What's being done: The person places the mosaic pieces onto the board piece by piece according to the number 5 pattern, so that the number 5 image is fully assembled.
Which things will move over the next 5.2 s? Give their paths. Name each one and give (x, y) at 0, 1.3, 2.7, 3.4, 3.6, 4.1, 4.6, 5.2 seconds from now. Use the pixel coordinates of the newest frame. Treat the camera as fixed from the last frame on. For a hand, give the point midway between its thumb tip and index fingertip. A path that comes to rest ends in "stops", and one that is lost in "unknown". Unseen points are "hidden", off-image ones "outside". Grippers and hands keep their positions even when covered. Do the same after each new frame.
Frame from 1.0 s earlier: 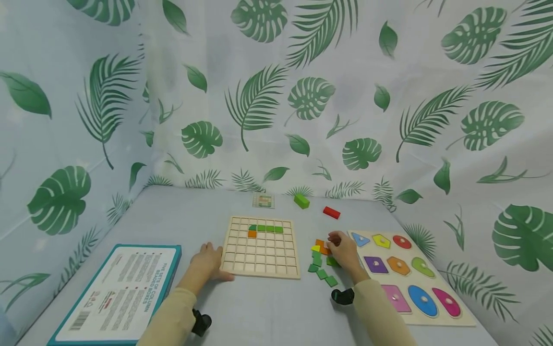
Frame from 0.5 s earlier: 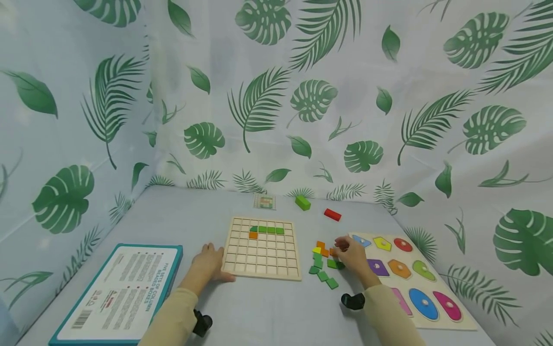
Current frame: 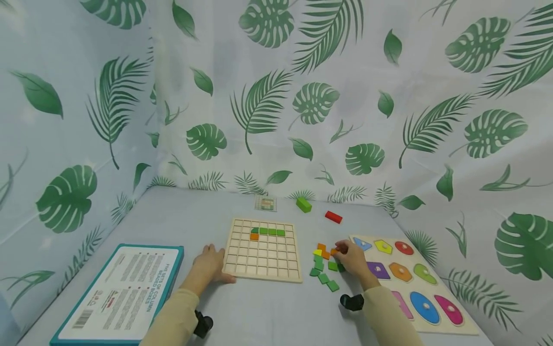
orange square tile: (334, 253) (299, 240) (261, 241) (253, 242) stops
right hand: (343, 248) (309, 234) (271, 237) (262, 238) (262, 238) (272, 235) (288, 234) (310, 234)

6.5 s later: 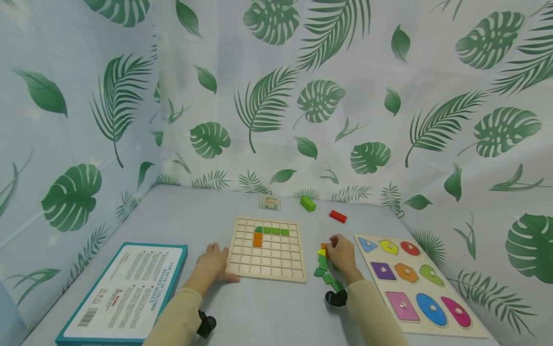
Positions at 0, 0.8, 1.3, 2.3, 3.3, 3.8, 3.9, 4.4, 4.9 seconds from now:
orange square tile: (326, 246) (323, 239) (304, 239) (280, 241) (266, 242) stops
right hand: (337, 242) (328, 239) (314, 235) (289, 236) (275, 238) (275, 238) (277, 238) (296, 236) (315, 240)

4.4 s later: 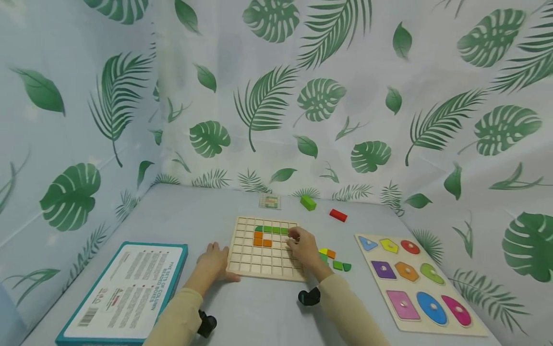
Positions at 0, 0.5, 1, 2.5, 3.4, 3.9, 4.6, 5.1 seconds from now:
orange square tile: (331, 254) hidden hidden (328, 249) (303, 245) (292, 244) (278, 243) (276, 244)
right hand: (297, 235) (315, 239) (329, 241) (336, 242) (312, 239) (300, 238) (286, 238) (284, 238)

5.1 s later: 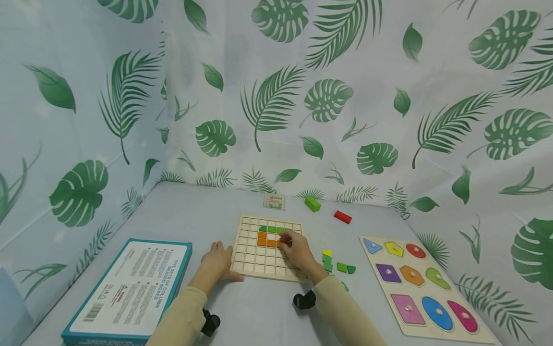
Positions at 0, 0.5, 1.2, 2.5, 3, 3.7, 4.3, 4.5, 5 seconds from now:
yellow quarter-circle tile: (327, 253) (327, 253) hidden (322, 251) (317, 245) (299, 243) (291, 243) stops
right hand: (288, 239) (303, 237) (326, 240) (332, 249) (327, 242) (308, 240) (300, 239) stops

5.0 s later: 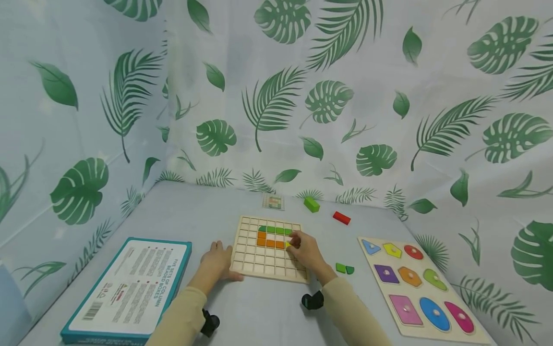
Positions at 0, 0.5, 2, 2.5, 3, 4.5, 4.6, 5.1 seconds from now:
green square tile: hidden hidden (319, 258) (318, 255) (312, 249) (289, 252) stops
right hand: (297, 241) (309, 240) (325, 255) (324, 253) (318, 245) (296, 249) (296, 249) (306, 246)

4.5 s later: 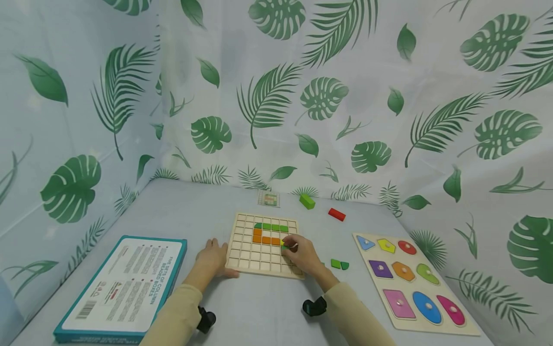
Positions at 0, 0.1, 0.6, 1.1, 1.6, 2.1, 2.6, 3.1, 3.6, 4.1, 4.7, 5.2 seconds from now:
green square tile: (319, 266) (319, 266) (319, 266) (319, 266) (319, 266) (319, 266) (320, 266) (318, 261) (310, 259) (295, 256) (287, 257) (285, 257)
right hand: (292, 246) (292, 246) (301, 243) (315, 245) (323, 252) (327, 257) (329, 263) (328, 258) (320, 254) (306, 252) (297, 253) (295, 254)

